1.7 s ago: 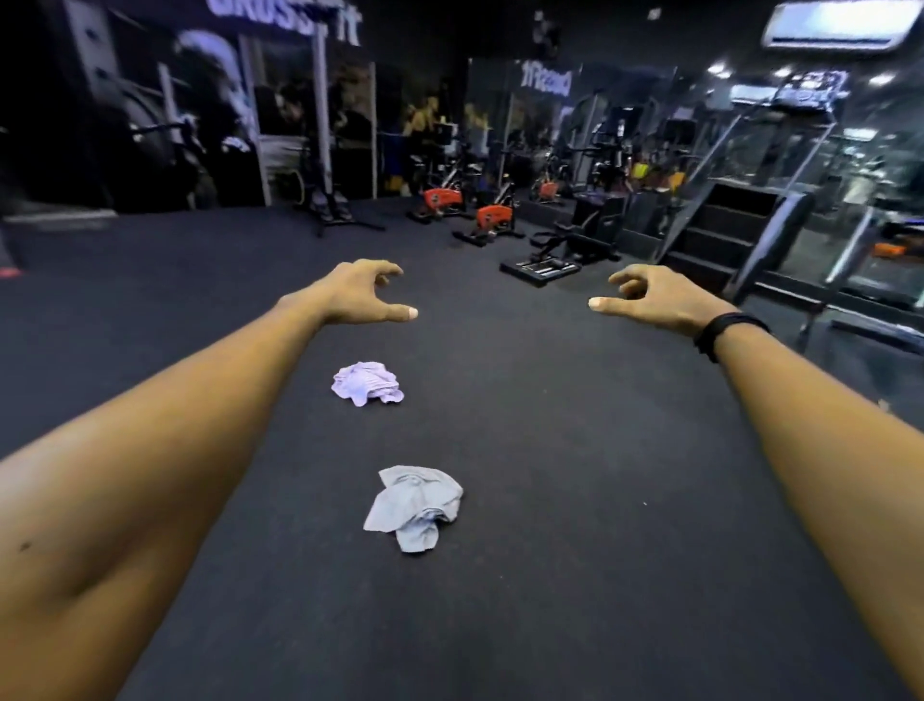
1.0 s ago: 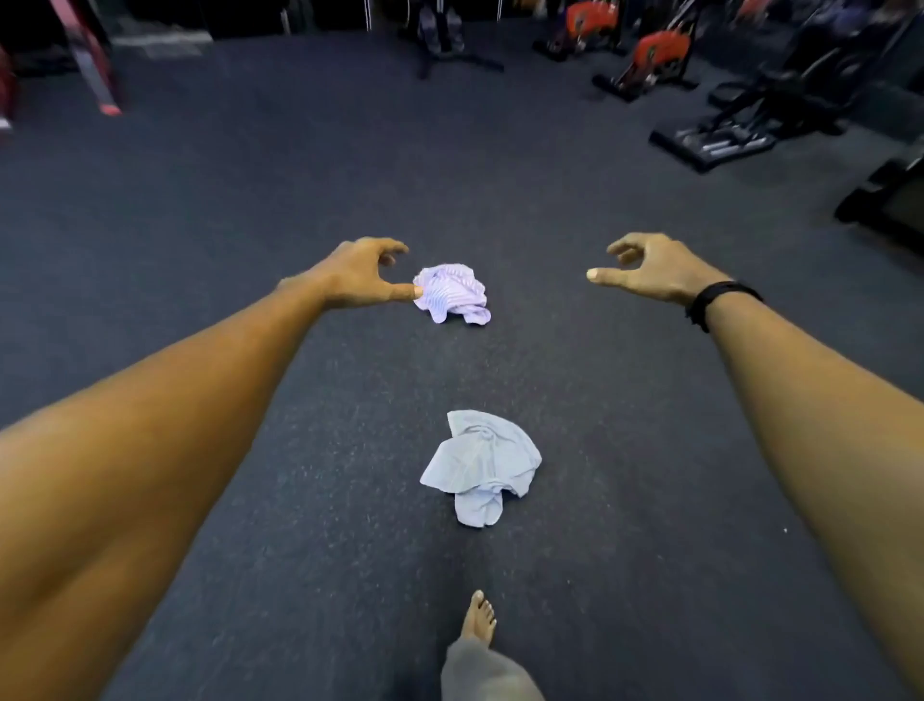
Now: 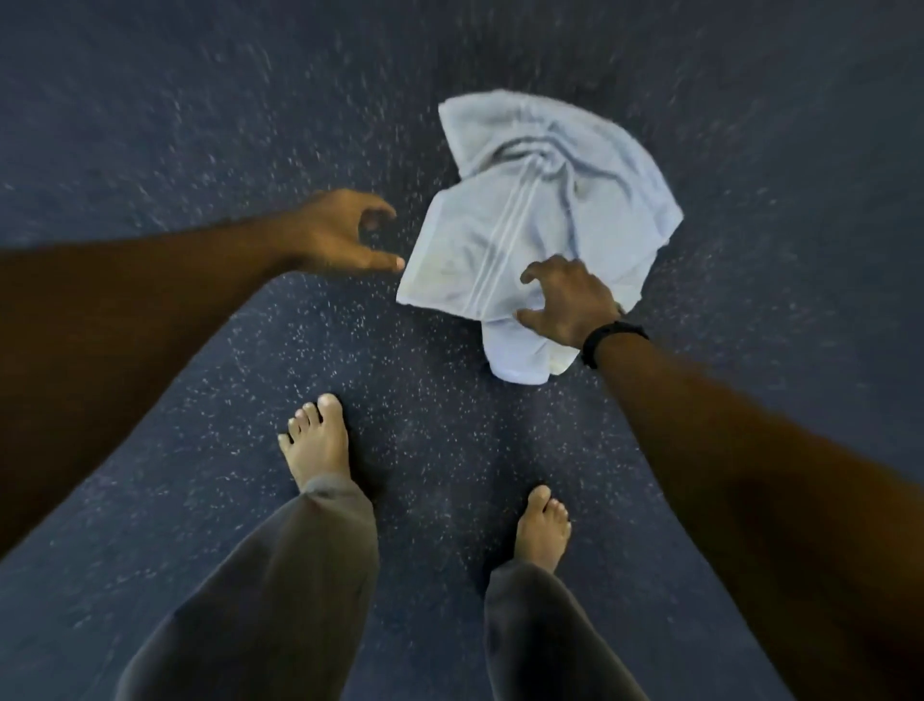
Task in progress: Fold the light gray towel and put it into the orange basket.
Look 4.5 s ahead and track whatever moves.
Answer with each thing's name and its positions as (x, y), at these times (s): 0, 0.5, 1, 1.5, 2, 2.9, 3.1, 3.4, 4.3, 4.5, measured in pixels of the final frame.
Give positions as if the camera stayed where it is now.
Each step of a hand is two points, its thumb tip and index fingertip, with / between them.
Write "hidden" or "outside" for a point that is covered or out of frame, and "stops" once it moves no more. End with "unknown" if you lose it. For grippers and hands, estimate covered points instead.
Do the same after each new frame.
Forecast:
right hand: (519, 311)/(527, 273) (564, 240)/(558, 226) unknown

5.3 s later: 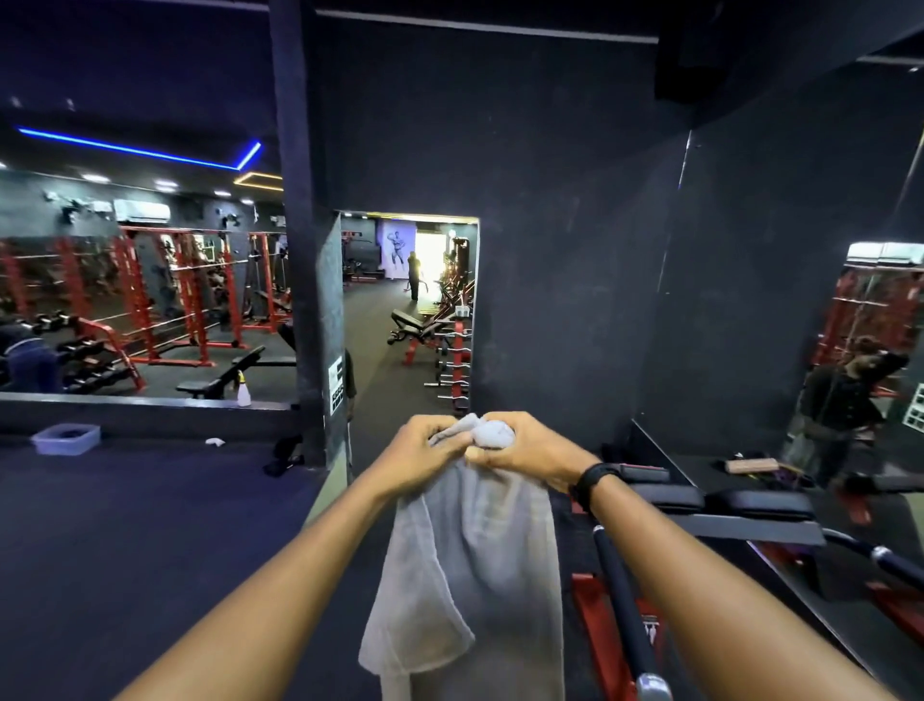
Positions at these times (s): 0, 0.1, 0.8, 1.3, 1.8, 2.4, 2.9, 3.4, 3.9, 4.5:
light gray towel: (474, 564) (459, 556) (450, 564) (456, 562) (444, 563) (443, 556) (439, 560) (465, 503) (464, 581) (460, 541)
left hand: (468, 439)/(448, 458) (456, 450)/(436, 458) (435, 459)/(435, 457) (431, 437)/(443, 442) (465, 445)/(459, 475) (443, 417)/(453, 416) (373, 412)/(374, 420) (430, 410)/(427, 409) (410, 433)/(409, 438) (414, 427)/(423, 425)
right hand: (468, 450)/(476, 445) (468, 436)/(480, 442) (463, 447)/(480, 447) (450, 438)/(487, 432) (477, 446)/(467, 441) (463, 492)/(482, 481) (511, 419)/(528, 431) (524, 396)/(522, 393) (529, 438)/(523, 444) (534, 424)/(521, 427)

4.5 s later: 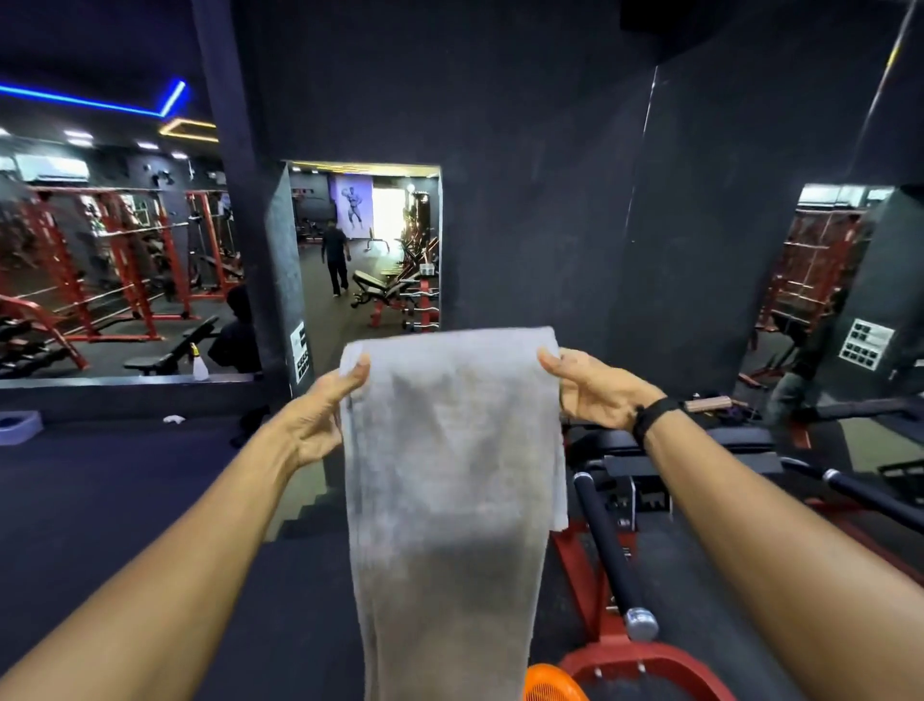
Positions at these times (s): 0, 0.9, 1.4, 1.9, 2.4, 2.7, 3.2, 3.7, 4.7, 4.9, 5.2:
light gray towel: (452, 506) (447, 540) (445, 500) (446, 515) (458, 468) (450, 515) (444, 505) (452, 509) (439, 514) stops
left hand: (394, 390)/(402, 387) (387, 404)/(382, 409) (380, 392)/(374, 388) (388, 407)/(348, 395) (408, 448)/(401, 433) (395, 447)/(394, 434) (382, 446)/(362, 413) (385, 457)/(373, 441) (385, 526)/(359, 443) (376, 551)/(377, 464) (361, 518)/(363, 485)
right hand: (524, 378)/(509, 383) (521, 406)/(514, 406) (527, 385)/(521, 379) (534, 414)/(555, 389) (512, 440)/(509, 425) (510, 439)/(500, 426) (519, 448)/(523, 404) (519, 445)/(521, 425) (496, 508)/(502, 436) (496, 495)/(489, 426) (498, 507)/(498, 489)

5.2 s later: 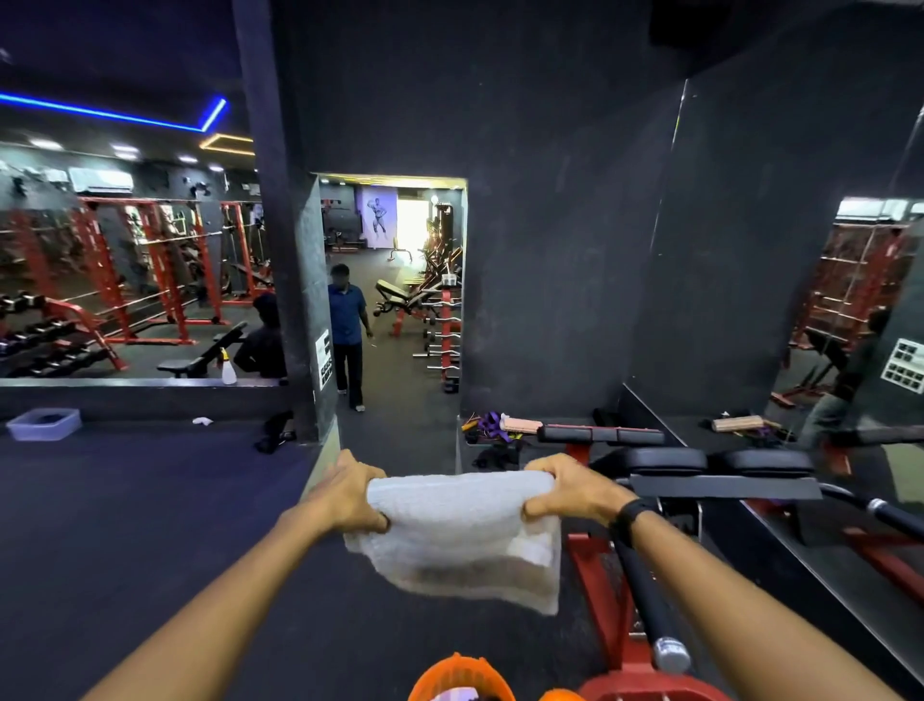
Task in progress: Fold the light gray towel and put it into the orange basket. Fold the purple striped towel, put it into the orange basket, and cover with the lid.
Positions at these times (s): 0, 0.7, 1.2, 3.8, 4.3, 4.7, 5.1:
light gray towel: (462, 535) (494, 481) (563, 547) hidden outside stops
left hand: (386, 530)/(389, 496) (390, 462)/(385, 463) (408, 537)/(401, 536) unknown
right hand: (525, 525)/(525, 506) (533, 433)/(525, 414) (547, 495)/(560, 480) unknown

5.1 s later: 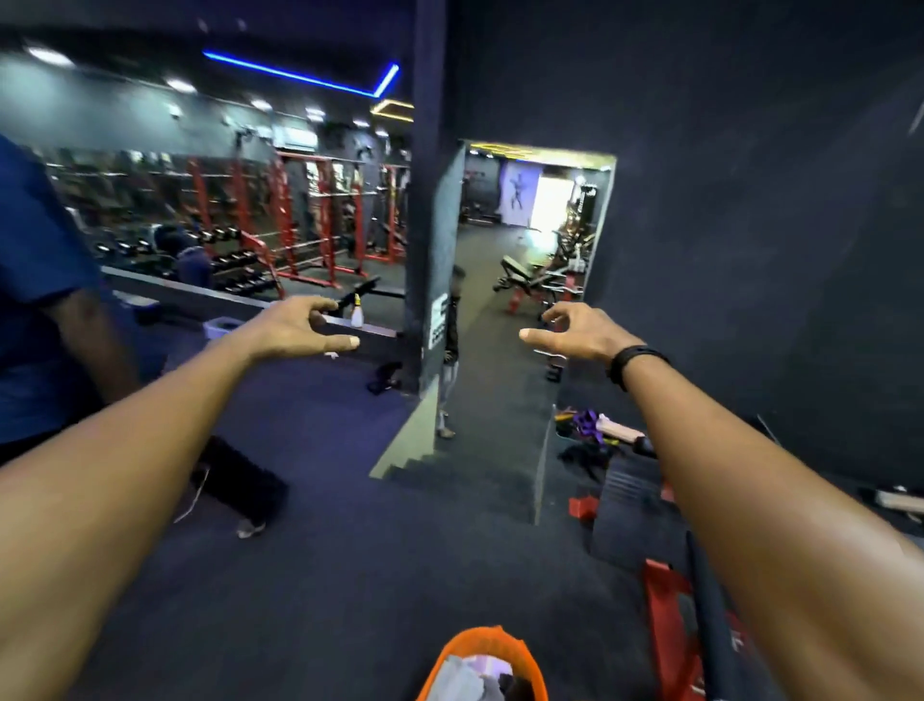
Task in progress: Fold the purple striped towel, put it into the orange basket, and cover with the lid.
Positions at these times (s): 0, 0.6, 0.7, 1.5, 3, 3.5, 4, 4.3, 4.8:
left hand: (353, 343)/(334, 307) outside outside unknown
right hand: (515, 331)/(536, 319) (116, 319)/(174, 304) outside/(42, 318) unknown

